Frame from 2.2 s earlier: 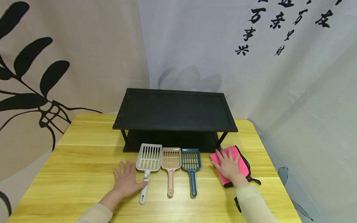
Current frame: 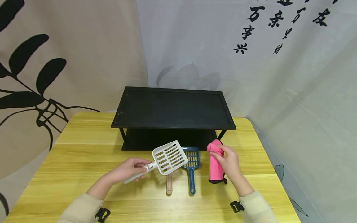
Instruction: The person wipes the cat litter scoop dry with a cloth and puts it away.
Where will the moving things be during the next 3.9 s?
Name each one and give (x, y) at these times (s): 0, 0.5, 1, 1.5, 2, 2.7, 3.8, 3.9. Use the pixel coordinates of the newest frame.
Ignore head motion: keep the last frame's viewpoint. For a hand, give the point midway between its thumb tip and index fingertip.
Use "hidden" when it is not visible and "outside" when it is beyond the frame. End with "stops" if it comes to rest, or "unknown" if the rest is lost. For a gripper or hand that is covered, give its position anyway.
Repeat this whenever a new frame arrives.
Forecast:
white litter scoop: (164, 160) (174, 163) (172, 164) (174, 161) (177, 160) (176, 161) (180, 163) (179, 163)
pink cloth with black trim: (216, 161) (203, 160) (194, 170) (198, 168) (206, 165) (211, 161) (201, 162) (203, 161)
left hand: (146, 166) (156, 166) (164, 164) (163, 161) (162, 161) (158, 162) (164, 163) (163, 163)
right hand: (209, 151) (196, 146) (176, 162) (177, 164) (188, 161) (201, 148) (188, 152) (191, 151)

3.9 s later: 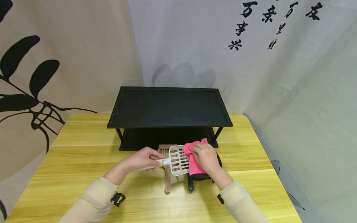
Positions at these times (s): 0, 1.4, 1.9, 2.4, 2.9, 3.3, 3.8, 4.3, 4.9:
white litter scoop: (176, 161) (175, 149) (175, 152) (175, 153) (174, 162) (175, 163) (175, 165) (176, 168) (173, 164)
pink cloth with black trim: (200, 159) (188, 164) (193, 163) (205, 157) (202, 153) (199, 159) (203, 154) (184, 154) (194, 157)
left hand: (160, 162) (159, 157) (160, 159) (157, 160) (157, 164) (159, 165) (154, 166) (155, 167) (150, 164)
right hand: (188, 150) (189, 149) (186, 149) (206, 143) (193, 139) (182, 150) (198, 141) (181, 146) (186, 145)

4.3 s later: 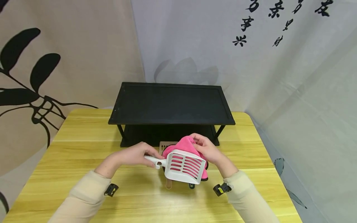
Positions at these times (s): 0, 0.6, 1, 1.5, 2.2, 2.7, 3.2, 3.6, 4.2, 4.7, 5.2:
white litter scoop: (178, 165) (175, 161) (166, 150) (160, 138) (149, 113) (140, 110) (139, 110) (140, 110) (139, 105) (138, 102) (137, 100)
pink cloth with black trim: (187, 152) (197, 155) (206, 155) (214, 153) (219, 155) (219, 156) (218, 156) (219, 156) stops
left hand: (157, 165) (152, 161) (145, 154) (139, 145) (132, 124) (127, 119) (127, 120) (124, 130) (130, 128) (132, 125) (133, 129)
right hand: (183, 144) (189, 143) (208, 138) (218, 137) (223, 138) (223, 140) (223, 140) (223, 140) stops

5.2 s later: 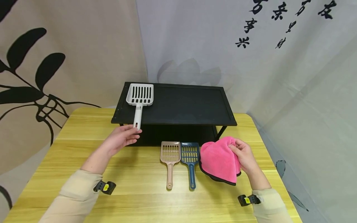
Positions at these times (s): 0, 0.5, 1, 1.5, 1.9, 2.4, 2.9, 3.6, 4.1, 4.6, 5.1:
pink cloth with black trim: (220, 160) (220, 161) (221, 161) (220, 162) (220, 162) (218, 161) (217, 160) (206, 153) (194, 163) (194, 166) (203, 163)
beige litter scoop: (170, 159) (170, 159) (170, 159) (170, 159) (166, 157) (160, 156) (164, 149) (173, 154) (175, 155) (175, 157) (178, 156)
left hand: (136, 128) (134, 125) (155, 156) (166, 170) (161, 167) (150, 163) (148, 156) (155, 155) (163, 154) stops
right hand: (224, 144) (224, 144) (225, 145) (225, 145) (225, 145) (222, 144) (221, 143) (204, 137) (177, 153) (177, 159) (185, 159)

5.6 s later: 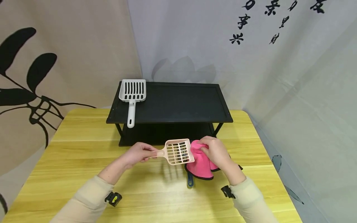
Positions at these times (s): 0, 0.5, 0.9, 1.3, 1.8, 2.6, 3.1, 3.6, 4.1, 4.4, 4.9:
pink cloth with black trim: (203, 160) (194, 148) (186, 152) (195, 150) (198, 155) (194, 157) (186, 160) (192, 155) (203, 151) (197, 146) (193, 152)
beige litter scoop: (173, 152) (174, 157) (171, 154) (174, 153) (173, 156) (169, 144) (172, 147) (171, 148) (169, 151) (174, 163) (176, 164)
right hand: (195, 146) (183, 135) (174, 143) (179, 145) (189, 145) (190, 143) (176, 147) (188, 142) (199, 137) (190, 135) (177, 149)

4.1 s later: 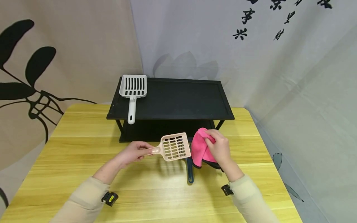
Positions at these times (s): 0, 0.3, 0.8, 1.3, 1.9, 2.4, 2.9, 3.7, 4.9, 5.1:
pink cloth with black trim: (204, 149) (197, 144) (194, 150) (205, 150) (185, 149) (194, 152) (203, 153) (222, 152) stops
beige litter scoop: (170, 148) (174, 160) (177, 161) (172, 155) (177, 161) (176, 159) (171, 155) (174, 141) (165, 108) (164, 108)
left hand: (151, 151) (156, 157) (159, 156) (152, 151) (156, 155) (155, 154) (150, 152) (153, 142) (158, 120) (157, 127)
right hand: (200, 135) (191, 133) (178, 146) (192, 137) (180, 139) (187, 138) (199, 136) (225, 135) (226, 138) (225, 139)

